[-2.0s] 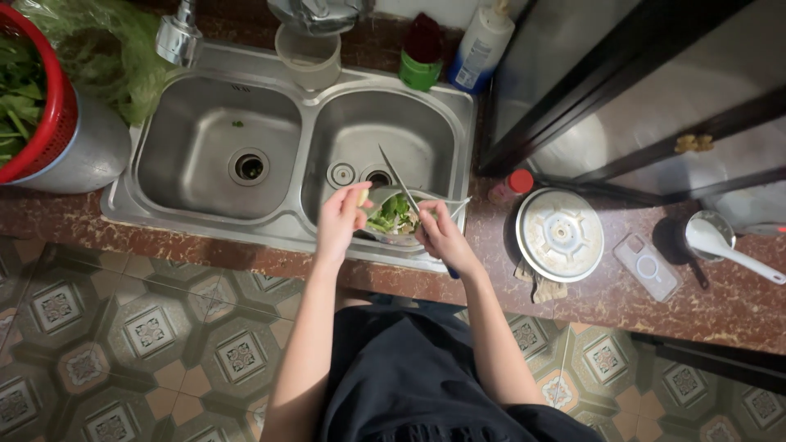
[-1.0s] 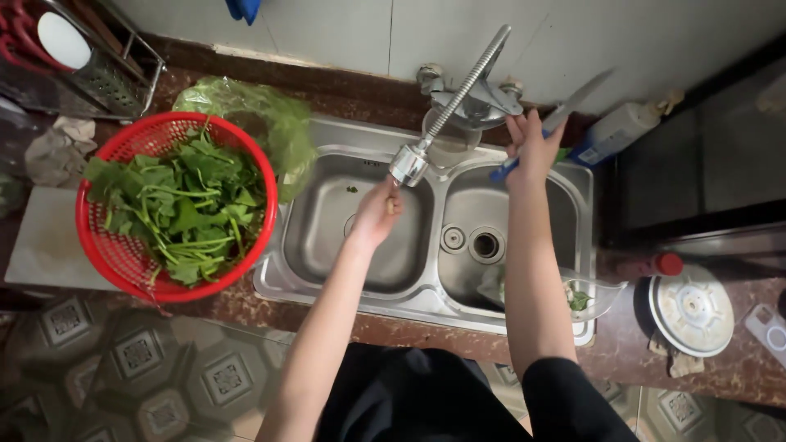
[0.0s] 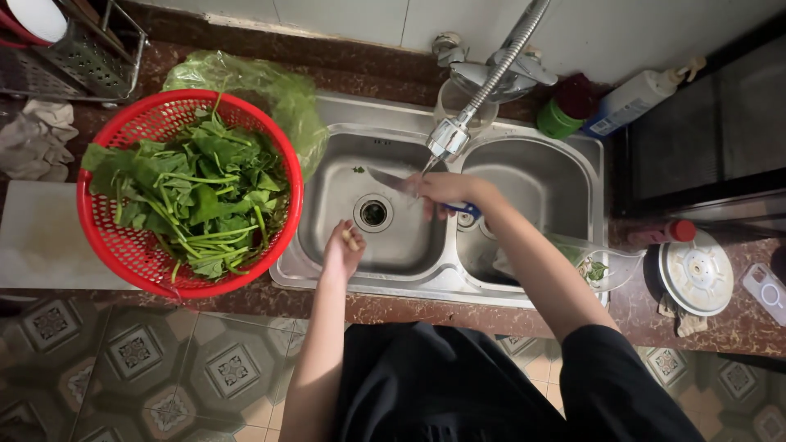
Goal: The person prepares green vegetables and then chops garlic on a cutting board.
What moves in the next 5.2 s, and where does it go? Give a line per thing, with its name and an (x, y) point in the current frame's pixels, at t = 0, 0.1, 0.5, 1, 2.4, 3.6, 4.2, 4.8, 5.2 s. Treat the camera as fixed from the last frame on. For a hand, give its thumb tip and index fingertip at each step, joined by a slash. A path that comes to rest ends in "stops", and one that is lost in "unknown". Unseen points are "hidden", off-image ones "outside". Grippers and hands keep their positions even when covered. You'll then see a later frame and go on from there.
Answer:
blue-handled kitchen knife: (424, 192) (437, 193) (606, 209) (621, 98) (378, 272) (152, 243) (145, 235) (153, 236) (157, 236)
peeled garlic cloves: (351, 239) (363, 233) (421, 216) (422, 221) (302, 250) (91, 211) (127, 221) (125, 211) (124, 203)
chrome faucet lever handle: (528, 68) (528, 68) (528, 68) (576, 92) (489, 97) hidden hidden hidden hidden
left hand: (342, 221)/(349, 225) (355, 214)/(362, 216) (418, 190)/(430, 199) (425, 197)/(427, 210) (310, 240)/(315, 252) (87, 204)/(94, 203) (134, 230)/(122, 208) (132, 190)/(130, 167) (171, 195)/(170, 169)
right hand: (410, 187)/(408, 184) (428, 188)/(420, 189) (573, 210)/(584, 231) (578, 102)/(595, 111) (371, 279)/(381, 284) (139, 271)/(159, 264) (139, 259)/(153, 241) (154, 256)/(162, 236) (155, 254)/(166, 234)

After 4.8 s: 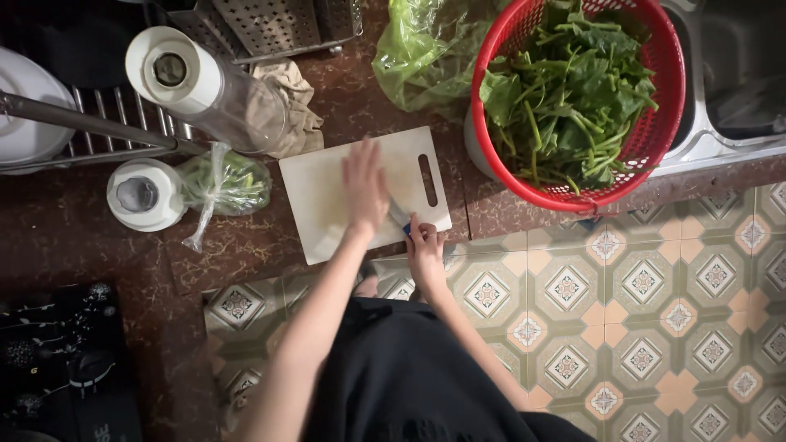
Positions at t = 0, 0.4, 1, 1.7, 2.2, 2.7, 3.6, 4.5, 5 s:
blue-handled kitchen knife: (399, 219) (402, 218) (405, 215) (399, 201) (386, 205) (391, 214) (391, 208) (405, 187) (403, 187)
peeled garlic cloves: (358, 198) (356, 190) (356, 190) (361, 202) (381, 192) stops
left hand: (382, 171)/(376, 144) (413, 167)/(402, 137) (413, 156)/(408, 127) (360, 209)/(364, 192) (343, 173)/(341, 159) (383, 157)/(376, 136) (392, 148)/(380, 123) (378, 189)/(374, 165) (376, 184)/(367, 157)
right hand: (407, 240)/(413, 216) (408, 237)/(413, 213) (409, 235)/(417, 209) (408, 231)/(411, 206) (404, 237)/(408, 208) (401, 242)/(404, 214) (403, 231)/(404, 205) (418, 220)/(422, 197) (420, 226)/(424, 200)

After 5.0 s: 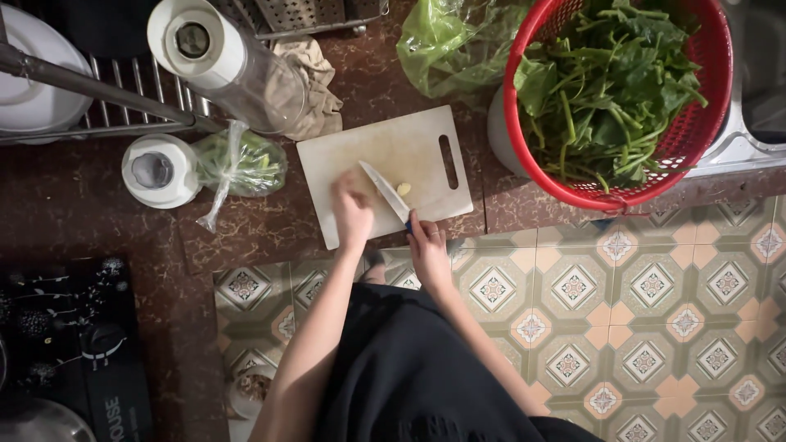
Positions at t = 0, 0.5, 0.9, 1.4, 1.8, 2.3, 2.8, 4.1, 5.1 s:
blue-handled kitchen knife: (393, 200) (400, 212) (396, 219) (418, 198) (424, 201) (422, 193) (427, 203) (429, 206) (425, 195)
peeled garlic cloves: (403, 189) (403, 189) (403, 189) (403, 189) (408, 185) (406, 182) (412, 184) (418, 184) (421, 182)
left hand: (366, 197)/(356, 172) (407, 154)/(397, 126) (398, 162)/(391, 132) (367, 157)/(362, 135) (407, 196)/(403, 181) (411, 191)/(409, 183) stops
right hand: (409, 238)/(413, 212) (411, 238)/(412, 212) (414, 243)/(409, 215) (422, 237)/(426, 208) (431, 239)/(432, 210) (429, 233)/(429, 204) (435, 242)/(435, 212) (437, 246)/(436, 215) (434, 237)/(434, 209)

